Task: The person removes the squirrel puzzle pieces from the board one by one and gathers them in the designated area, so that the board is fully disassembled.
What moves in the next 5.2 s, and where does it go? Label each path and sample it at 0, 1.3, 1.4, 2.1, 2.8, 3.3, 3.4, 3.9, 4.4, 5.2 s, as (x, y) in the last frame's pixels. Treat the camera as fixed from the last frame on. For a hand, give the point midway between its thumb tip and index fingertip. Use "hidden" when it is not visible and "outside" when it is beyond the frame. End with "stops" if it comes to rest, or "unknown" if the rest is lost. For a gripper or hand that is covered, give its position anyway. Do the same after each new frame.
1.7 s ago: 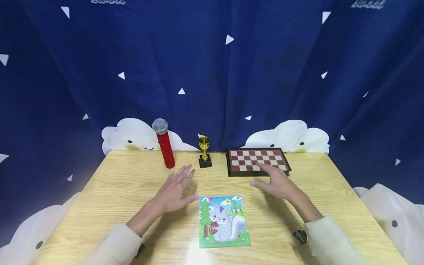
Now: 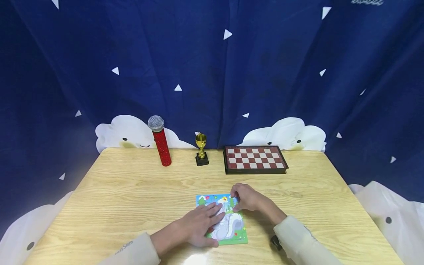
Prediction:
puzzle piece with small trees and sky: (231, 202) (256, 195) (265, 192) (286, 191) stops
puzzle piece with blue sky and ear tips: (217, 200) (217, 200) (217, 200) (217, 200) (217, 200) (217, 200) (217, 200) (217, 200) (218, 201) (233, 195)
right hand: (234, 204) (259, 187) (267, 185) (288, 186) (275, 183) (236, 193) (232, 196) (226, 201) (225, 198) (240, 190)

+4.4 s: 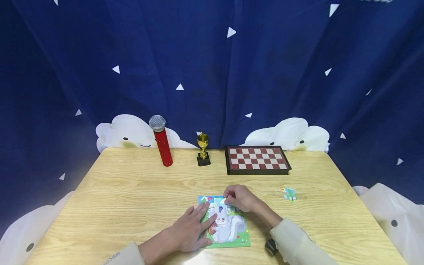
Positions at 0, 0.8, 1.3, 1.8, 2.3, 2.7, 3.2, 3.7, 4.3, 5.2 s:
puzzle piece with blue sky and ear tips: (221, 202) (235, 196) (262, 189) (270, 192) stops
left hand: (217, 228) (217, 228) (217, 228) (217, 228) (217, 228) (217, 229) (216, 239) stops
right hand: (227, 200) (242, 192) (268, 184) (277, 187) (274, 187) (253, 187) (228, 197) (215, 209) (213, 208) (215, 199)

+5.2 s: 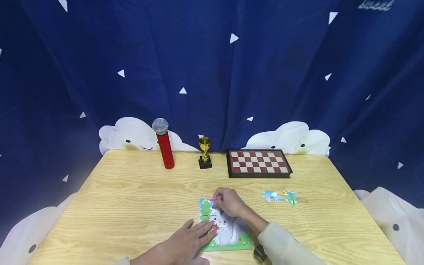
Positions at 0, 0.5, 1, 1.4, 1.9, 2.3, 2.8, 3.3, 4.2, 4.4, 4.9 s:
puzzle piece with green treetop: (208, 206) (230, 196) (252, 192) (256, 195) stops
left hand: (217, 244) (217, 244) (217, 244) (217, 244) (218, 242) (222, 244) (228, 250) unknown
right hand: (216, 202) (237, 189) (258, 185) (261, 189) (260, 189) (249, 199) (240, 217) (238, 217) (242, 213) (242, 214) (248, 208)

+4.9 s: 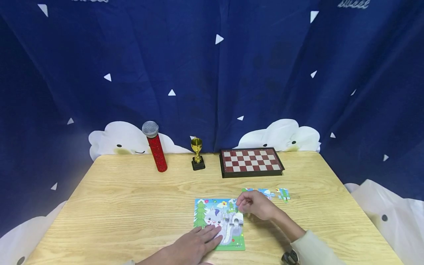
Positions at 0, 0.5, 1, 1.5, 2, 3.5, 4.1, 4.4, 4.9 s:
puzzle piece with squirrel tail top: (235, 219) (264, 205) (288, 213) stops
puzzle piece with squirrel face and ear: (217, 221) (217, 221) (217, 221) (217, 221) (217, 221) (218, 221) (231, 217) (249, 212) (270, 213)
left hand: (222, 250) (223, 252) (222, 252) (224, 250) (221, 247) (212, 247) stops
right hand: (242, 207) (270, 198) (295, 206) (296, 205) (263, 201) (222, 215) (238, 207) (255, 204) (276, 207)

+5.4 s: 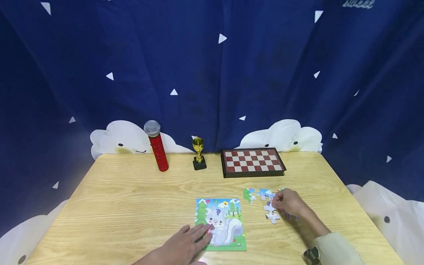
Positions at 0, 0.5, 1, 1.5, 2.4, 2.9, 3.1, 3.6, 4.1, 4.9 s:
puzzle piece with tree and squirrel cheek: (204, 221) (204, 221) (204, 221) (204, 221) (206, 221) (215, 214) (227, 211) (248, 209) (254, 211) hidden
left hand: (213, 248) (213, 248) (204, 251) (204, 253) (205, 254) (204, 253) (204, 253) (204, 253) (205, 253) (211, 252)
right hand: (276, 205) (259, 202) (224, 211) (215, 219) (213, 216) (221, 209) (235, 206) (254, 204) (261, 207) (248, 213)

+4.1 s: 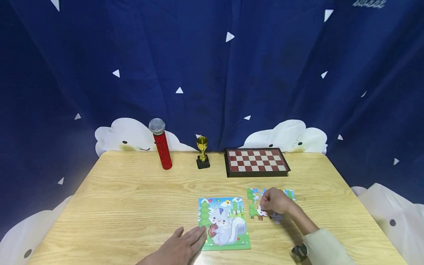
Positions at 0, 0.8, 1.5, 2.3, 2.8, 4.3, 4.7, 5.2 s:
puzzle piece with grass and tail base: (239, 238) (239, 238) (239, 238) (241, 238) (250, 231) (306, 237) stops
left hand: (208, 252) (214, 252) (224, 260) (224, 260) (224, 260) (224, 260) (222, 259) (213, 258)
right hand: (265, 207) (251, 213) (239, 225) (239, 224) (251, 218) (304, 225) (285, 217) (243, 223)

